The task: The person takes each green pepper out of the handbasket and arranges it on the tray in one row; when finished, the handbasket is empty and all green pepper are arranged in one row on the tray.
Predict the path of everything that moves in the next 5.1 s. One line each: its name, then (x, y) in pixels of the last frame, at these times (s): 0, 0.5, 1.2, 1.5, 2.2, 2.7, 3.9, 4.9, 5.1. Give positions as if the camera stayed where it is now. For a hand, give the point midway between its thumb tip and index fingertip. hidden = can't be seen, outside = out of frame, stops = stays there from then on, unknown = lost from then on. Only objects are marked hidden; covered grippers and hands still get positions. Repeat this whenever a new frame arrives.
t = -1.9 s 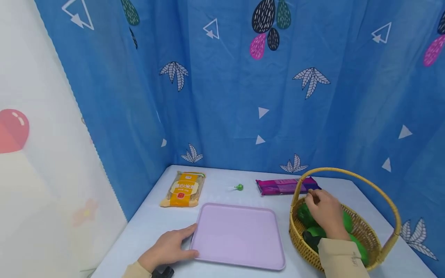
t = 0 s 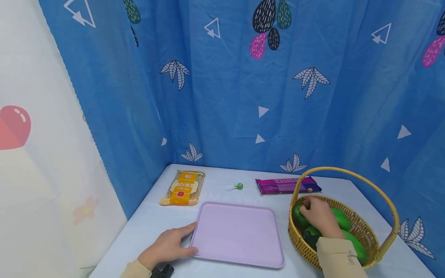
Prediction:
green bell pepper: (302, 214) (301, 214) (303, 214) (304, 208) (225, 203) (211, 205) stops
green bell pepper: (339, 220) (339, 220) (339, 220) (339, 220) (339, 220) (339, 220) (339, 220) (339, 220) (329, 217)
right hand: (306, 210) (305, 209) (309, 206) (309, 203) (226, 197) (212, 199) (230, 189) (325, 202) (324, 206)

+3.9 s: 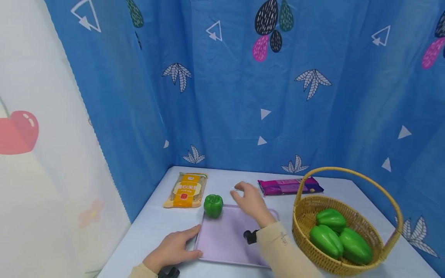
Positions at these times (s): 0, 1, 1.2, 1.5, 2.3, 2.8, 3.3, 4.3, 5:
green bell pepper: (331, 220) (331, 220) (328, 221) (315, 220) (308, 218) (310, 212) (308, 212) (298, 204) (233, 206)
right hand: (232, 192) (327, 204) (327, 208) (314, 207) (313, 209) (309, 205) (312, 207) (300, 198) (233, 201)

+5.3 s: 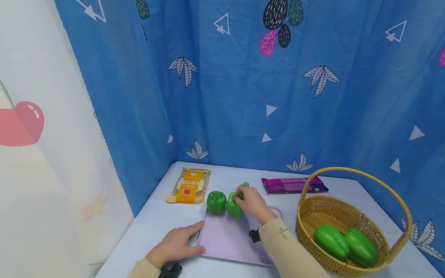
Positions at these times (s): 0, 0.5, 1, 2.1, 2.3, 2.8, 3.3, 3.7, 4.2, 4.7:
green bell pepper: (332, 241) (332, 241) (332, 241) (327, 237) (325, 233) (321, 221) (321, 223) (318, 214) (315, 216) (320, 210)
right hand: (235, 201) (237, 200) (308, 197) (315, 222) (316, 216) (325, 204) (323, 209) (320, 206) (318, 211) (324, 203)

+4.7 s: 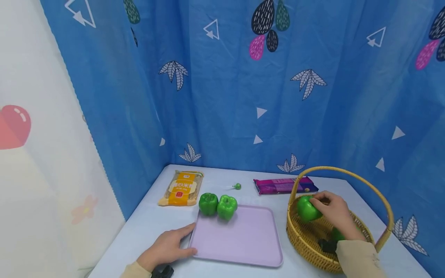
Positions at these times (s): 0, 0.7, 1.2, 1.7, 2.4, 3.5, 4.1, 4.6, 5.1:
green bell pepper: (309, 208) (257, 208) (248, 209) stops
green bell pepper: (339, 236) (339, 236) (339, 236) (339, 236) (339, 236) (335, 235) (319, 222) (316, 221) (315, 217)
right hand: (313, 202) (258, 203) (247, 206) (245, 205) (295, 189) (330, 229) (312, 210) (310, 205) (312, 204)

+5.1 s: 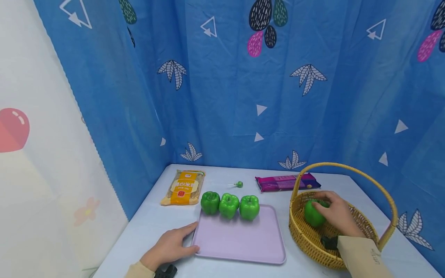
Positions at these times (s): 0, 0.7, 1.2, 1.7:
green bell pepper: (316, 213) (314, 214) (299, 197) (271, 205)
right hand: (315, 201) (315, 205) (304, 190) (273, 199)

